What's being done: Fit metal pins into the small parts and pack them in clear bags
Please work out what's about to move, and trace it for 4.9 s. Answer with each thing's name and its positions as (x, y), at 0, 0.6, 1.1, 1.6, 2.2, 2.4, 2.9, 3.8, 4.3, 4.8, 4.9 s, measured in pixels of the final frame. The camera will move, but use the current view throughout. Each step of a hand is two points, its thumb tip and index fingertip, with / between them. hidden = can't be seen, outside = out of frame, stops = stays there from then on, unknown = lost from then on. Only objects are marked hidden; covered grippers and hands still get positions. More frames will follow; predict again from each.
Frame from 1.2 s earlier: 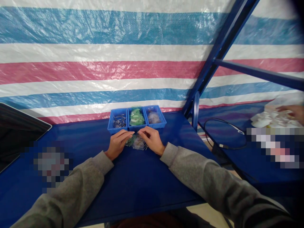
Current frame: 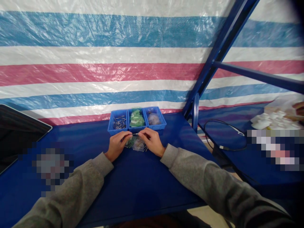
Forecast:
thin metal pin: (135, 134) (125, 129) (123, 127) hidden hidden hidden hidden hidden hidden hidden hidden
small clear bag of green parts: (130, 143) (130, 143) (130, 143) (130, 143) (130, 143) (130, 139) (135, 137) stops
left hand: (131, 137)/(132, 135) (124, 132)/(123, 130) (123, 128)/(122, 127) (125, 130)/(123, 126) (129, 144)/(128, 133) (133, 155)/(129, 138) (137, 153)/(135, 138) (127, 149)/(134, 144) (128, 148)/(132, 147) (130, 146)/(132, 143) (131, 143)/(133, 140)
right hand: (140, 134)/(139, 136) (139, 136)/(136, 135) (139, 136)/(136, 136) (141, 135)/(138, 135) (144, 141)/(143, 133) (141, 149)/(143, 133) (138, 149)/(138, 135) (143, 143)/(142, 140) (145, 140)/(143, 139) (147, 139)/(144, 138) (145, 139)/(141, 138)

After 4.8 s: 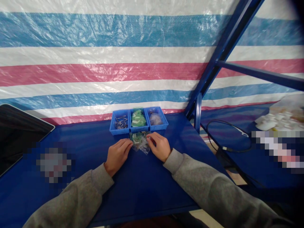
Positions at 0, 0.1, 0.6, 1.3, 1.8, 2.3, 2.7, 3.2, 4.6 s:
left hand: (132, 146)/(134, 143) (133, 143)/(135, 141) (135, 135)/(137, 134) (135, 136)/(137, 135) (135, 136)/(136, 135) (136, 136)/(136, 136) (136, 138)/(136, 137) stops
right hand: (149, 139)/(146, 138) (146, 139)/(143, 138) (144, 135)/(141, 134) (144, 134)/(142, 135) stops

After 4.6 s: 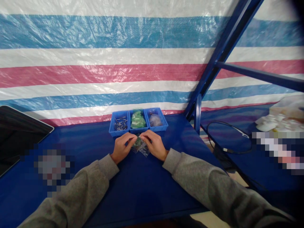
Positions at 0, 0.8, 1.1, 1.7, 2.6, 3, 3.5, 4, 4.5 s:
right hand: (143, 138)/(139, 138) (142, 139)/(140, 143) (143, 139)/(140, 143) (142, 139)/(141, 144) (143, 137)/(143, 143) (144, 136)/(143, 143) (144, 136)/(143, 142) (143, 140)/(139, 138) (143, 139)/(140, 140)

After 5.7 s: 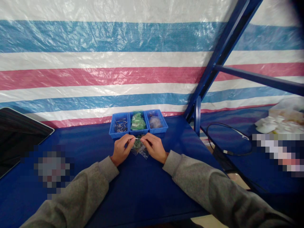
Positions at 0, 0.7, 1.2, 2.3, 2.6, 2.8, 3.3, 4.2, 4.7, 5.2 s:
right hand: (143, 140)/(140, 142) (143, 141)/(141, 143) (142, 141)/(141, 143) (141, 145)/(144, 151) (142, 143)/(140, 145) (142, 142)/(139, 143) (144, 139)/(139, 136) (145, 139)/(140, 137) (140, 144)/(138, 143) (143, 139)/(141, 140)

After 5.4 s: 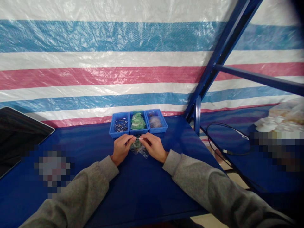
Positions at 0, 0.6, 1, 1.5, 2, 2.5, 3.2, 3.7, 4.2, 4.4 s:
left hand: (135, 139)/(135, 139) (136, 141)/(137, 140) (135, 141)/(136, 142) (136, 141)/(138, 139) (136, 141)/(138, 139) (136, 141)/(138, 139) (134, 139)/(138, 135) (134, 138)/(139, 132) (134, 139)/(138, 136) (134, 139)/(138, 137)
right hand: (142, 140)/(139, 141) (143, 139)/(145, 146) (142, 141)/(140, 141) (142, 141)/(140, 144) (141, 142)/(141, 146) (141, 142)/(143, 148) (143, 141)/(146, 148) stops

